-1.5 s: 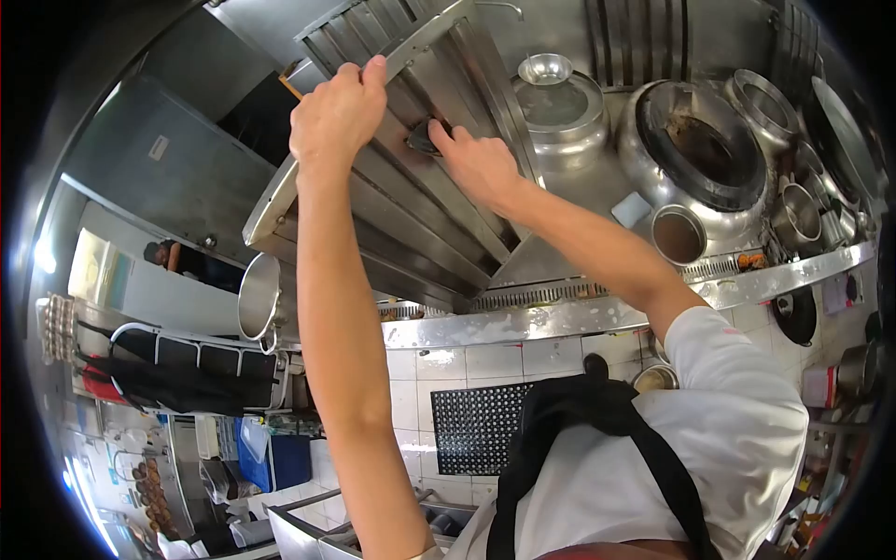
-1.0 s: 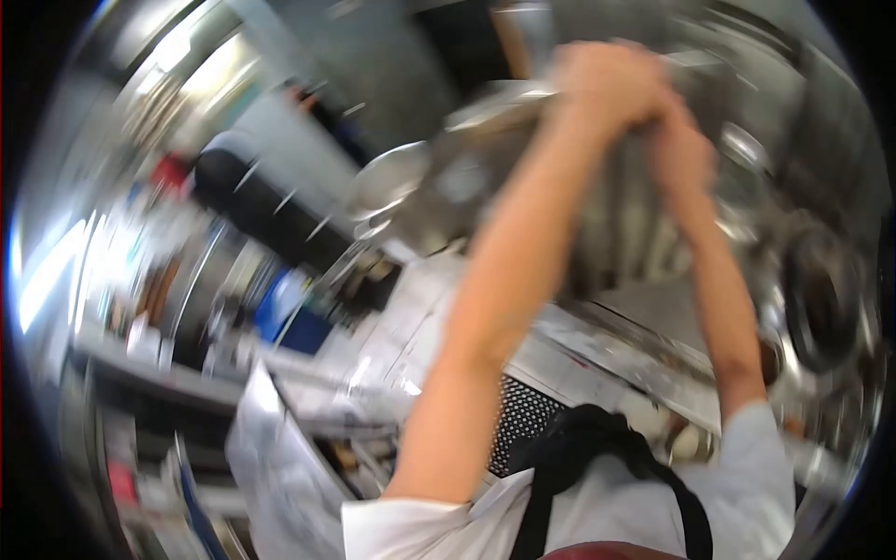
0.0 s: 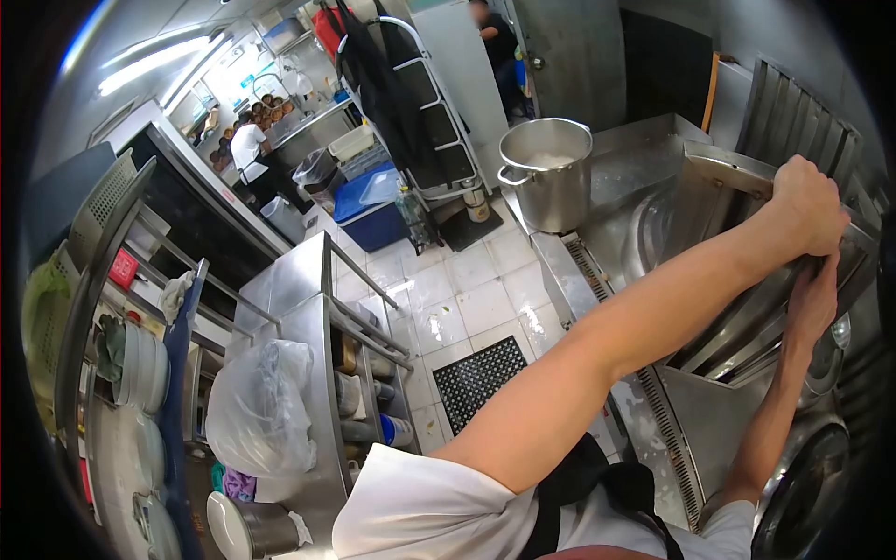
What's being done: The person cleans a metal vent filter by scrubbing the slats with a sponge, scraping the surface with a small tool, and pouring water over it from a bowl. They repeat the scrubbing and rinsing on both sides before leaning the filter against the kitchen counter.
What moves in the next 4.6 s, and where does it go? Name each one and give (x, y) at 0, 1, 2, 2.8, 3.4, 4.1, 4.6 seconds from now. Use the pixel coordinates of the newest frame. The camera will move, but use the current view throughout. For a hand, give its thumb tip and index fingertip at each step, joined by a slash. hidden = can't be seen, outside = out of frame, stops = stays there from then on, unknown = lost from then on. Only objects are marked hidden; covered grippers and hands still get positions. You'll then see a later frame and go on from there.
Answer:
slatted metal vent filter: (749, 266) (751, 267) (776, 281) (775, 315) (825, 314) (823, 276) (818, 263)
small shiny steel bowl: (841, 330) (841, 330) (841, 330) (841, 330) (841, 330) (836, 310) (831, 329)
dark scouring sponge: hidden hidden hidden (714, 435) (696, 498) stops
left hand: (838, 226)/(815, 209) (840, 227)/(824, 219) (850, 237)/(823, 215) (859, 251)/(833, 211) (849, 250)/(836, 210) (839, 214)/(825, 182) (824, 214)/(822, 184)
right hand: (812, 261)/(827, 238) (814, 274)/(828, 247) (812, 276)/(828, 251) (713, 445)/(724, 445) (835, 362)/(833, 373) (830, 329)/(827, 330) (835, 350)/(840, 342)

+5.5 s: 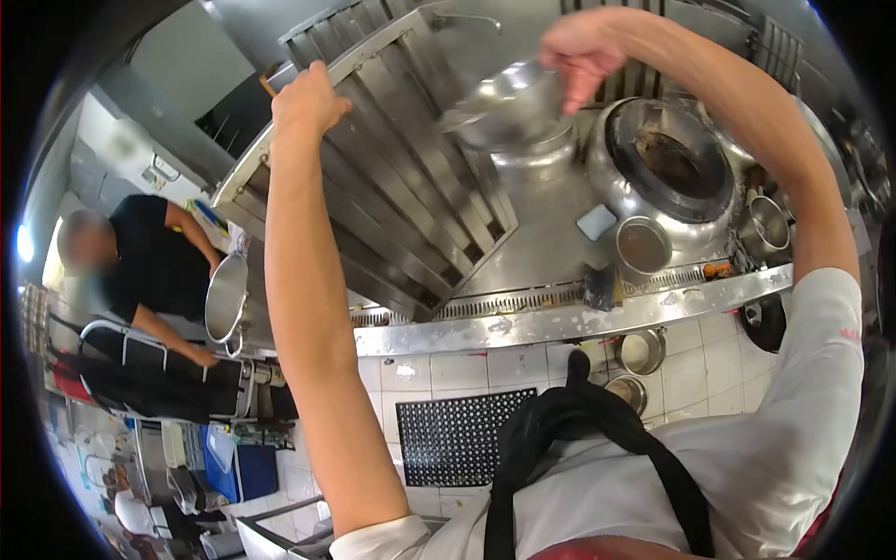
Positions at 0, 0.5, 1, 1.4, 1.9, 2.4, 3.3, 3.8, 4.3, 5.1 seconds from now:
slatted metal vent filter: (385, 182) (384, 188) (393, 197) (379, 205) (378, 206) (411, 141) (371, 199) (386, 217) (392, 211) (388, 208)
small shiny steel bowl: (507, 109) (511, 80) (420, 86) (514, 115) (560, 115) (553, 93) (547, 119) (490, 55) (436, 102) (434, 77)
left hand: (345, 105)/(318, 82) (340, 119)/(320, 68) (313, 145)/(306, 100) (297, 177)/(271, 123) (298, 180)/(269, 131) (316, 154)/(290, 127) (302, 167)/(271, 121) (304, 162)/(273, 124) (240, 100)/(279, 119) (314, 146)/(263, 137)
right hand: (553, 66)/(557, 83) (556, 57)/(555, 77) (481, 38)/(476, 59) (529, 71)/(540, 84) (575, 72)/(593, 88) (569, 100)/(571, 89) (596, 98)/(589, 96) (546, 37)/(539, 42) (503, 75)/(500, 77) (477, 41)/(478, 47)

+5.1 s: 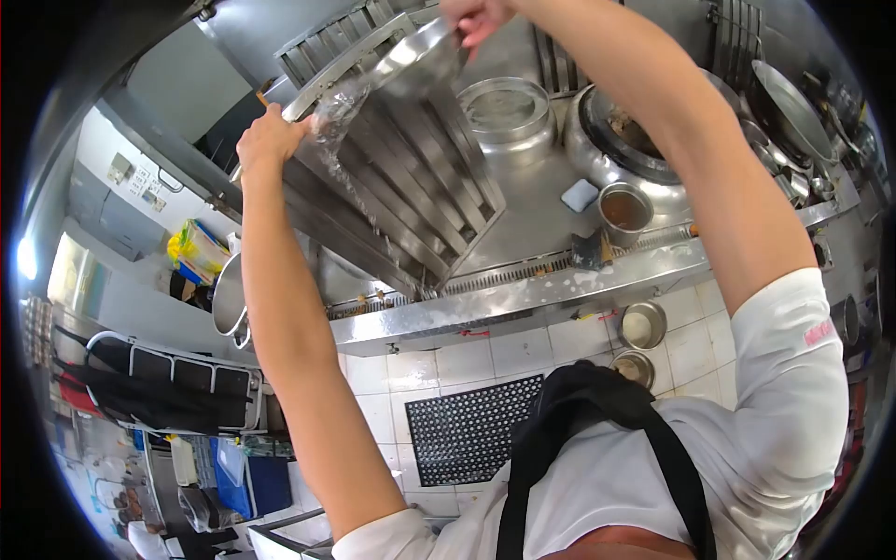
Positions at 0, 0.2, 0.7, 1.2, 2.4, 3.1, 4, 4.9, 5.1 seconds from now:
slatted metal vent filter: (385, 171) (379, 173) (402, 162) (385, 162) (401, 130) (392, 143) (404, 130) (404, 136) (400, 139)
small shiny steel bowl: (417, 62) (511, 22) (508, 53) stops
dark scouring sponge: (589, 251) (589, 251) (589, 251) (587, 252) (453, 126) (384, 82) (376, 73) (397, 109) (420, 136)
left hand: (323, 118)/(277, 117) (319, 110)/(276, 119) (305, 98)/(268, 112) (294, 103)/(275, 108) (334, 61)/(315, 90) (345, 60)/(316, 90) (340, 59)/(321, 83) (337, 62)/(318, 85) (334, 63)/(316, 86)
right hand: (448, 30)/(449, 35) (529, 14)/(528, 20) (544, 135)/(545, 140) (571, 231)/(593, 222) (462, 129)/(462, 116) (375, 87)/(390, 84) (359, 82)/(392, 81) (383, 120)/(417, 88) (411, 139)/(428, 124)

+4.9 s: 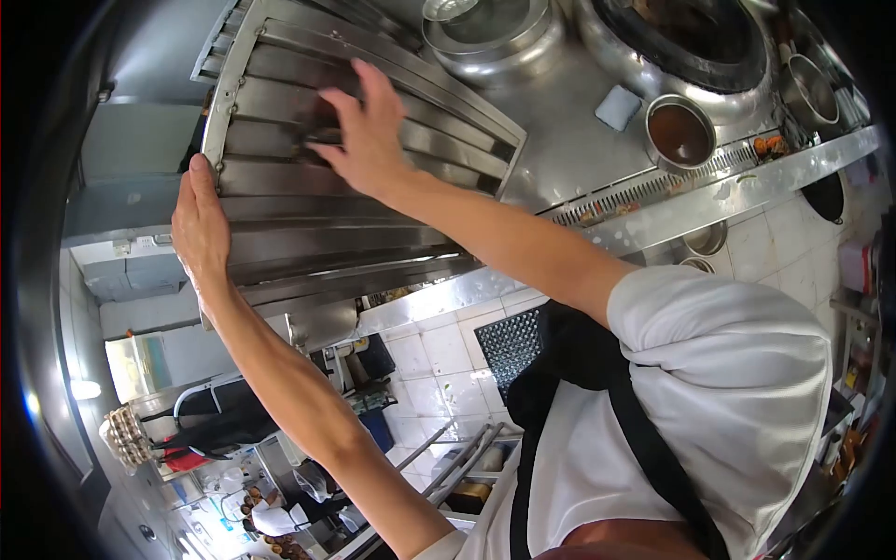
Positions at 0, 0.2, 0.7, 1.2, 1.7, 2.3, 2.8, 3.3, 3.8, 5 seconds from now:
slatted metal vent filter: (350, 168) (347, 171) (347, 175) (345, 177) (346, 187) (352, 183) (348, 187) (350, 176) (336, 194) (279, 198)
small shiny steel bowl: (451, 6) (451, 6) (451, 6) (451, 6) (451, 6) (451, 6) (451, 6) (451, 6) (451, 6) (476, 7)
dark scouring sponge: (319, 139) (375, 148) (265, 160) (275, 160) (249, 138) (282, 140) (287, 144) (252, 138) (337, 151) (616, 150)
left hand: (194, 157)/(206, 171) (194, 156)/(206, 170) (193, 155)/(204, 172) (191, 155)/(204, 172) (193, 163)/(205, 179) (196, 160)/(205, 177) (197, 162)/(208, 180) (195, 165)/(206, 183) (190, 168)/(203, 187) (241, 182)/(209, 212)
right hand: (313, 154)/(330, 93) (364, 156)/(377, 127) (277, 163)/(278, 133) (274, 180)/(287, 148) (247, 156)/(252, 136) (263, 161)/(280, 133) (269, 160)/(285, 133) (258, 164)/(275, 133) (316, 161)/(329, 139) (487, 15)/outside

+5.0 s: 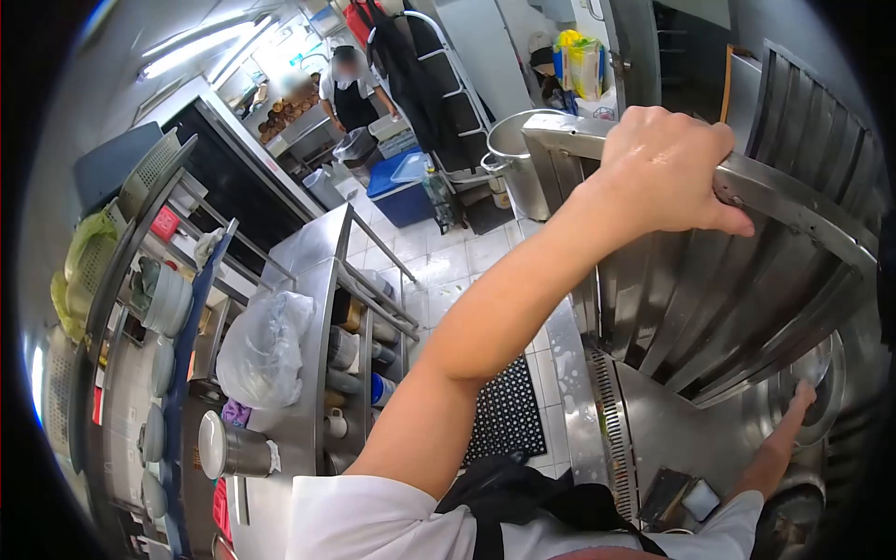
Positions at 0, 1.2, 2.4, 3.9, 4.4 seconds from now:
slatted metal vent filter: (714, 280) (669, 289) (677, 295) (691, 296) (668, 301)
small shiny steel bowl: (816, 367) (785, 449) (829, 407) hidden hidden
left hand: (738, 236)/(706, 168) (740, 193)/(707, 134) (765, 228)/(830, 193) (695, 166)/(709, 140) (715, 204)/(721, 119)
right hand: (808, 380)/(819, 387) (787, 513)/(787, 513) unknown

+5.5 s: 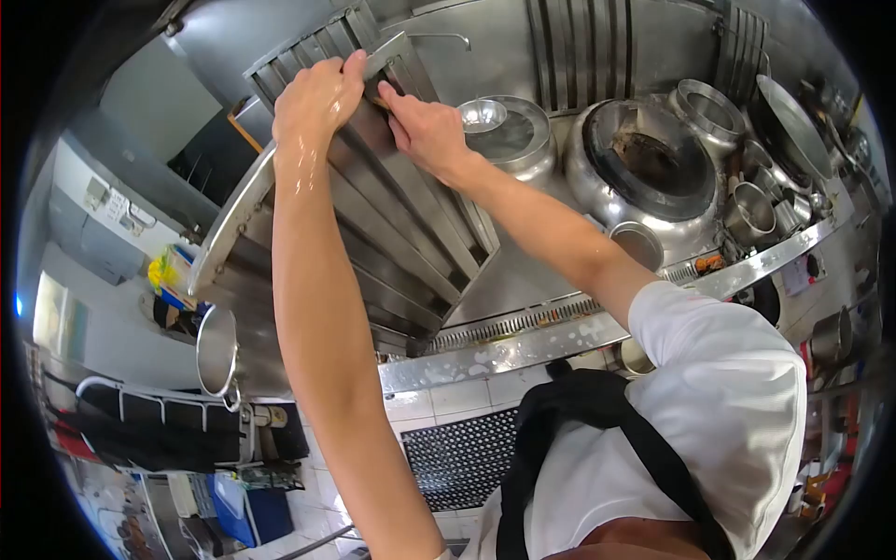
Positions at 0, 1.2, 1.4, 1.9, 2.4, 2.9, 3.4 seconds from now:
slatted metal vent filter: (367, 217) (373, 206) (374, 207) (384, 210) (383, 200) (389, 201) (390, 209)
dark scouring sponge: (378, 98) (407, 123) (385, 90) (393, 94) (394, 93) (387, 80) (389, 78)
left hand: (362, 58)/(339, 82) (368, 55)/(344, 76) (372, 50)/(347, 71) stops
right hand: (393, 117)/(381, 87) (412, 134)/(402, 105) (407, 124)/(400, 95) (412, 124)/(406, 95) (415, 128)/(409, 107) (411, 117)/(405, 91) (405, 108)/(400, 83)

